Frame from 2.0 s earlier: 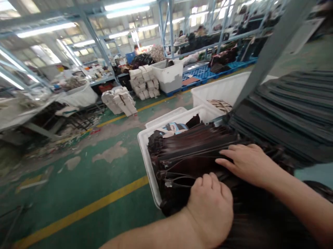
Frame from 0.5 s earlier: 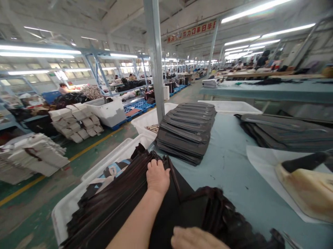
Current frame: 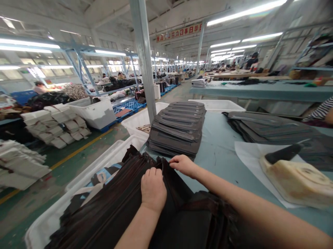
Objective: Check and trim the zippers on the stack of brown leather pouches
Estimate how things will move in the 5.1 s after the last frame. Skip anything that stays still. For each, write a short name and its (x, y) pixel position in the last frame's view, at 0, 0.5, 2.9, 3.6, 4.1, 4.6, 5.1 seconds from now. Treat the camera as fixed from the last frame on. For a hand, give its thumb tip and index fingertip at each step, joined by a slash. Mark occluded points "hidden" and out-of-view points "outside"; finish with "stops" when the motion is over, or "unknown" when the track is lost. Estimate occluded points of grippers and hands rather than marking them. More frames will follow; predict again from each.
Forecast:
dark brown leather pouch: (168, 201) (155, 225) (152, 205) hidden hidden hidden hidden
dark brown leather pouch: hidden hidden (152, 178) (148, 200) (148, 209) (139, 222) (142, 223)
left hand: (161, 177)/(162, 177) (178, 188)/(182, 192) (152, 182)/(144, 177) (153, 179)/(149, 178) (165, 184)/(167, 174) (181, 207)/(178, 187) (185, 213)/(183, 191)
right hand: (171, 167)/(169, 167) (180, 186)/(180, 186) (182, 200)/(182, 198) (163, 169)/(161, 161) (173, 177)/(175, 175) (176, 182)/(182, 187) (178, 178)/(184, 190)

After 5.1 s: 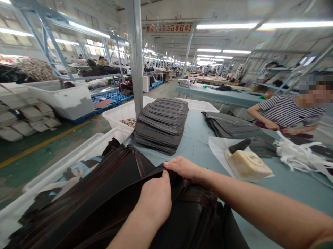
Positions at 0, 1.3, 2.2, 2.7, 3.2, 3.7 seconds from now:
dark brown leather pouch: (127, 204) (139, 193) (150, 184) (153, 179) hidden hidden
dark brown leather pouch: hidden (139, 167) (139, 167) (139, 167) (118, 185) (114, 205)
left hand: (167, 191)/(166, 174) (131, 176)/(125, 164) (131, 168)/(125, 164) (131, 163)/(123, 161) (149, 179)/(155, 167) (156, 182)/(158, 179)
right hand: (163, 163)/(168, 173) (177, 187)/(170, 186) (164, 177)/(167, 179) (161, 163)/(169, 172) (153, 158)/(154, 159) (157, 171)/(163, 172)

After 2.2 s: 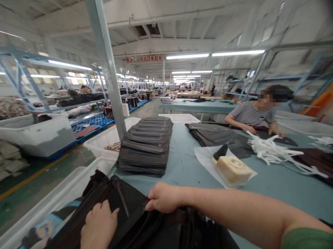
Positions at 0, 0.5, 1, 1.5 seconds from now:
dark brown leather pouch: (133, 225) (136, 216) hidden hidden
dark brown leather pouch: (124, 204) (124, 204) (95, 238) outside
left hand: (114, 207)/(107, 204) (113, 201)/(105, 200) (130, 219)/(138, 200) (139, 220)/(143, 214)
right hand: (147, 211)/(152, 212) (144, 194)/(153, 202) (136, 189)/(137, 190) (138, 206)/(146, 205)

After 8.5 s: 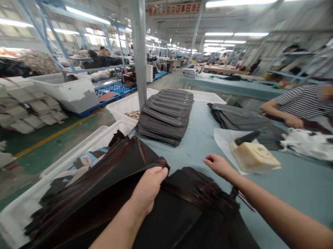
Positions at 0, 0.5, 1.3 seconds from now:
dark brown leather pouch: (117, 204) (125, 195) (90, 223)
pink thread snips: (246, 201) (251, 195) hidden
left hand: (167, 167)/(171, 172) (168, 171)/(173, 167) (161, 181)/(160, 187)
right hand: (204, 160)/(205, 161) (240, 198)/(242, 202) (148, 188)/(146, 195)

